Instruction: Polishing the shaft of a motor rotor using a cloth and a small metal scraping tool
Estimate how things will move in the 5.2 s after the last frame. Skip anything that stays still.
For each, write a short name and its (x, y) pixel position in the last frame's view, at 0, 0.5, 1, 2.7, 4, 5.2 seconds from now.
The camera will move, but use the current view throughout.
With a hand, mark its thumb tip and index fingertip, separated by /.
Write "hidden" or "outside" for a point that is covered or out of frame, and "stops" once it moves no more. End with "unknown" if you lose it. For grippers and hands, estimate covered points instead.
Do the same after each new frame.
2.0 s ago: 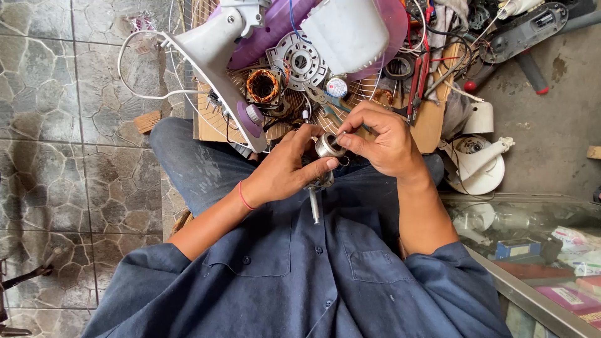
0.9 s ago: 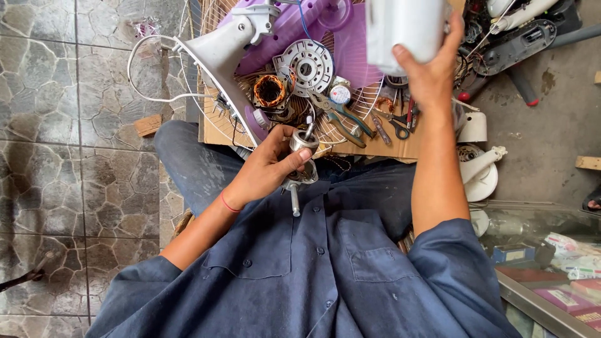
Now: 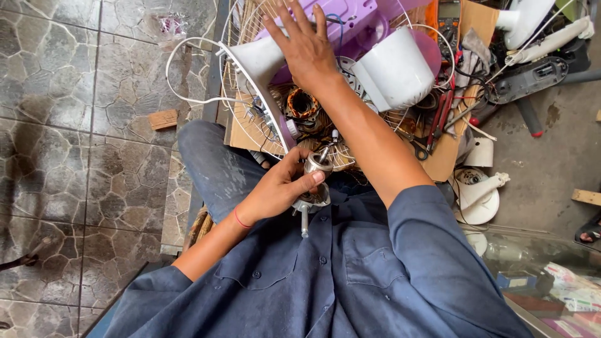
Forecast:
metal motor rotor with shaft and end bracket: (316, 177) (312, 184) (312, 184) (315, 187) (317, 163) (324, 162)
white fan stand with power cord: (258, 68) (264, 39) (257, 46) (261, 49) stops
purple plastic fan base: (333, 28) (333, 28) (333, 28) hidden (355, 26) (355, 26)
dirty grey cloth: (472, 58) (472, 58) (472, 58) (472, 58) (448, 68) (452, 87)
left hand: (318, 177)/(319, 161) (315, 184)/(319, 169) (315, 184)/(318, 170) (316, 183)/(318, 175) (314, 152)/(317, 149) (321, 150)/(325, 147)
right hand: (305, 53)/(268, 19) (316, 24)/outside (298, 24)/outside unknown

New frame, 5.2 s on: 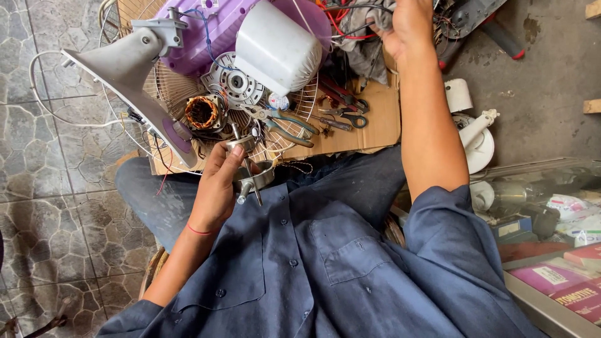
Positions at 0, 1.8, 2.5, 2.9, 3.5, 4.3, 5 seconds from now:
metal motor rotor with shaft and end bracket: (247, 161) (211, 159) (240, 119) (243, 107) (242, 115) (238, 112) (257, 129)
dirty grey cloth: (368, 39) hidden (350, 62) stops
left hand: (237, 151)/(246, 146) (194, 153)/(206, 141) (225, 106)/(234, 99) (234, 82)/(238, 80) (230, 94)/(237, 91) (222, 92)/(229, 90) (240, 110)/(255, 107)
right hand: outside (352, 49)/(376, 30) (326, 88)/(363, 59) (324, 88)/(366, 51) (317, 97)/(347, 47) (314, 102)/(315, 92) (346, 120)/(350, 107)

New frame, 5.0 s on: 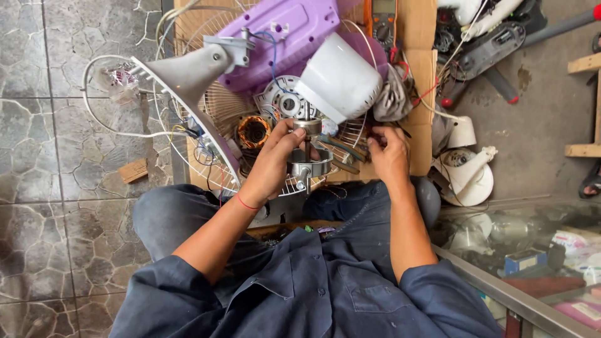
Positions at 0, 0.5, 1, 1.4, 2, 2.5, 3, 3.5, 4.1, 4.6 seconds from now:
metal motor rotor with shaft and end bracket: (308, 146) (300, 149) (293, 175) (299, 182) (294, 183) (322, 175) (330, 173) stops
dirty grey cloth: (394, 96) (394, 96) (394, 96) (385, 91) (407, 91) (390, 109) (375, 118) (372, 118) (388, 115) (387, 115)
left hand: (298, 129)/(306, 127) (291, 129)/(301, 131) (282, 158)/(290, 158) (288, 168)/(298, 164) (286, 172)/(294, 164) (329, 174)/(322, 159) (339, 169)/(329, 153) (344, 167)/(333, 153) (344, 168)/(329, 152) (344, 169)/(341, 158)
right hand: (371, 142)/(375, 132) (365, 140)/(362, 141) (346, 158)/(352, 152) (383, 102)/(385, 96) (429, 98)/(432, 91) (379, 123)/(384, 125) (340, 156)/(340, 138) (365, 135)/(362, 127) (346, 152)/(342, 150) (350, 154)/(345, 154)

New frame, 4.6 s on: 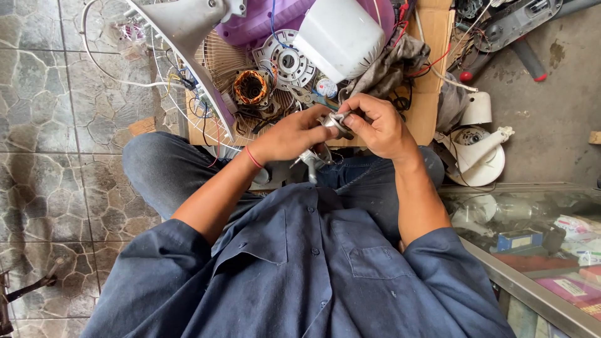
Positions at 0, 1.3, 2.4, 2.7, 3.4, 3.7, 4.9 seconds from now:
metal motor rotor with shaft and end bracket: (324, 134) (311, 150) (317, 150) (317, 150) (310, 143) stops
left hand: (337, 134)/(338, 124) (305, 131)/(313, 139) (323, 149)/(316, 128) (327, 152)/(317, 125) (317, 153)/(314, 122) stops
right hand: (347, 120)/(342, 119) (406, 111)/(410, 67) (335, 123)/(336, 117) (331, 132)/(335, 127) (332, 140)/(334, 131) stops

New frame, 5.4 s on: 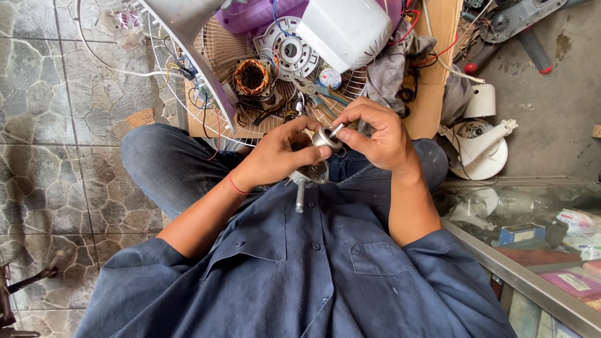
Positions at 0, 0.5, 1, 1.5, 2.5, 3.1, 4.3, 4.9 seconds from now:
left hand: (324, 154)/(322, 138) (311, 135)/(321, 144) (309, 139)/(328, 143) (306, 125)/(324, 148) (311, 134)/(328, 141) (291, 109)/(313, 104) (325, 178)/(319, 111) (329, 183)/(319, 122)
right hand: (334, 129)/(335, 125) (330, 131)/(333, 118) (334, 126)/(333, 123) (330, 131)/(332, 120) (341, 155)/(329, 118) (317, 170)/(315, 132) (323, 160)/(336, 99) (332, 153)/(337, 107)

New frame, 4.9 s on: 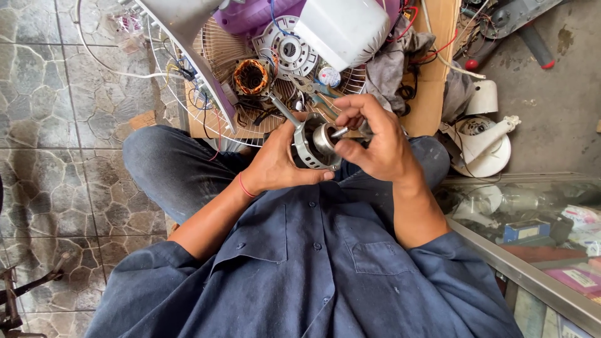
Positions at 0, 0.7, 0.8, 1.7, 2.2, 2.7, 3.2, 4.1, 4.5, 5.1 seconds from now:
left hand: (330, 181)/(319, 120) (329, 176)/(318, 136) (330, 176)/(319, 137) (316, 168)/(331, 155) (314, 166)/(331, 151) (325, 167)/(327, 140) (331, 171)/(319, 140) (320, 167)/(326, 150) stops
right hand: (332, 152)/(337, 105) (346, 119)/(343, 112) (343, 123)/(342, 114) (338, 156)/(335, 112) (340, 129)/(342, 119) (340, 122)/(343, 119) (343, 118)/(342, 115) (336, 159)/(333, 111) (341, 131)/(338, 119) (336, 130)/(339, 120)

